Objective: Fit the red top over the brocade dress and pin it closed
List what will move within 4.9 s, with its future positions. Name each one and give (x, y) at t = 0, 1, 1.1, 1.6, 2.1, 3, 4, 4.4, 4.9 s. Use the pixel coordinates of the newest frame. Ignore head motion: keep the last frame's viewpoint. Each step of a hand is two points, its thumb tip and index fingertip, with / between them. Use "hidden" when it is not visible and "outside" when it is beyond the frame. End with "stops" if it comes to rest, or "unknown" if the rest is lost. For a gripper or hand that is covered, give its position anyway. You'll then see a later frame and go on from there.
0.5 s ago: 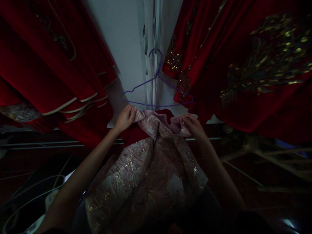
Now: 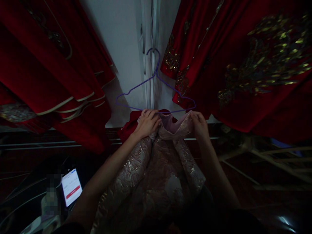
red top with jeweled clasps: (130, 129) (130, 129) (130, 129) (130, 129) (130, 129) (130, 129) (126, 124) (124, 123) (127, 117)
left hand: (159, 121)/(158, 120) (153, 121)/(152, 123) (153, 120)/(151, 123) (166, 116)/(165, 119) (112, 103)/(114, 109) (120, 91)/(126, 98) (129, 92)/(125, 92) (125, 93)/(122, 94) (139, 85)/(138, 87)
right hand: (192, 114)/(190, 115) (189, 95)/(189, 95) (192, 94)/(191, 95) (182, 88)/(182, 88) (183, 88)/(182, 89) (180, 89)/(179, 92) (184, 90)/(182, 92) (182, 90)/(181, 92) (169, 87)/(172, 92)

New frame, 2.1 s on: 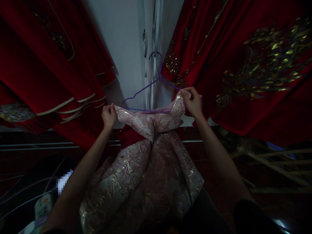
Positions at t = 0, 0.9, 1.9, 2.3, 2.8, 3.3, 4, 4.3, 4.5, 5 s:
red top with jeweled clasps: (131, 135) (131, 135) (126, 126) (125, 125) (131, 119) (131, 115) (146, 101) (148, 102) stops
left hand: (112, 105)/(114, 110) (121, 93)/(126, 100) (130, 94)/(126, 94) (126, 95)/(122, 96) (140, 87)/(139, 90) (131, 87)/(136, 90) (132, 86)/(136, 92) (132, 87)/(135, 93) (131, 86)/(134, 93) (134, 87)/(138, 94)
right hand: (182, 92)/(182, 92) (180, 93)/(179, 95) (184, 93)/(182, 95) (182, 94)/(181, 96) (170, 90)/(172, 95) (154, 105)/(156, 108) (179, 84)/(178, 81) (188, 85)/(186, 85) (189, 83)/(187, 82) (199, 90)/(196, 85)

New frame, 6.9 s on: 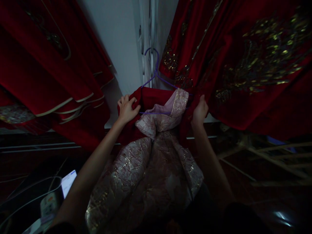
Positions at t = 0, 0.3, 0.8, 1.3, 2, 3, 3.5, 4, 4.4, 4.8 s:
red top with jeweled clasps: (154, 99) (154, 97) (153, 97) (152, 113) (152, 113) (152, 111) (151, 110) (153, 112) stops
left hand: (139, 105)/(137, 104) (140, 105)/(138, 103) (132, 109)/(130, 105) (153, 111)/(152, 107) (151, 113)/(149, 111) (154, 112)/(153, 110) (155, 111)/(152, 111) (155, 113)/(154, 111) (155, 112)/(155, 112) (152, 111)/(157, 116)
right hand: (203, 95)/(195, 102) (167, 107)/(170, 113) (171, 111)/(175, 107) (156, 113)/(157, 108) (155, 110)/(154, 106) (159, 108)/(157, 105) (157, 107)/(155, 104) (156, 110)/(156, 106) (155, 118)/(159, 104) (164, 127)/(167, 115)

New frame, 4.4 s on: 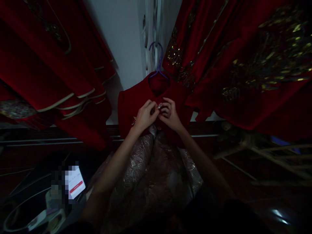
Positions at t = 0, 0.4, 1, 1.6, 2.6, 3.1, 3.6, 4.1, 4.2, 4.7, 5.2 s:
left hand: (158, 109)/(158, 109) (155, 108)/(160, 113) (152, 128)/(151, 132) (141, 119)/(135, 115) (138, 118)/(137, 116) (135, 122)/(137, 122) (141, 134)/(139, 128) (139, 135)/(136, 130) (138, 130)/(136, 127) (146, 136)/(148, 132) (146, 133)/(145, 133)
right hand: (158, 116)/(162, 101) (167, 125)/(170, 113) (157, 133)/(155, 128) (151, 128)/(154, 126) (141, 115)/(141, 115) (153, 122)/(151, 121) (157, 134)/(158, 129) (156, 134)/(158, 131) (157, 134)/(158, 131) (158, 130)/(159, 128) (151, 133)/(150, 130)

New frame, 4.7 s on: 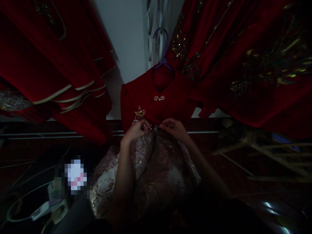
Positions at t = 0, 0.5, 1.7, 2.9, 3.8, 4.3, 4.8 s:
left hand: (148, 132)/(150, 128) (148, 129)/(147, 129) (148, 130)/(147, 129) (151, 130)/(148, 129) (142, 112)/(143, 114) (141, 113)/(142, 113) (144, 111)/(146, 112)
right hand: (161, 126)/(162, 123) (154, 129)/(153, 126) (154, 128)/(153, 125) (154, 131)/(154, 128) (159, 133)/(159, 131) (159, 134)/(159, 133) (161, 135)/(160, 134)

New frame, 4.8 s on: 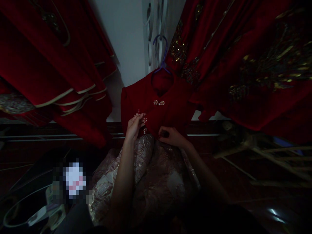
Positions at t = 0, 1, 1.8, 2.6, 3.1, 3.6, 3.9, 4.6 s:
red top with jeweled clasps: (156, 109) (162, 112) (164, 113) (162, 89) (161, 88) (159, 90) (158, 90) (133, 124)
pink brocade dress: (148, 174) (148, 174) (148, 174) (148, 174) (148, 174) (148, 174) (148, 174) (162, 165)
purple hanger: (162, 66) (162, 66) (162, 66) (162, 66) (162, 66) (166, 75) (165, 76) (163, 76)
left hand: (144, 114)/(146, 114) (160, 98)/(160, 99) (163, 106)/(158, 105) (137, 94)/(133, 81) (125, 87)/(127, 83) (132, 94)/(136, 95) (134, 95)/(135, 98) (129, 98)/(130, 89)
right hand: (160, 138)/(160, 137) (172, 141)/(171, 140) (169, 98)/(168, 92) (185, 81)/(182, 87) (194, 79)/(194, 81) (189, 81)/(192, 78) (187, 76)/(189, 79) (195, 87)/(193, 90)

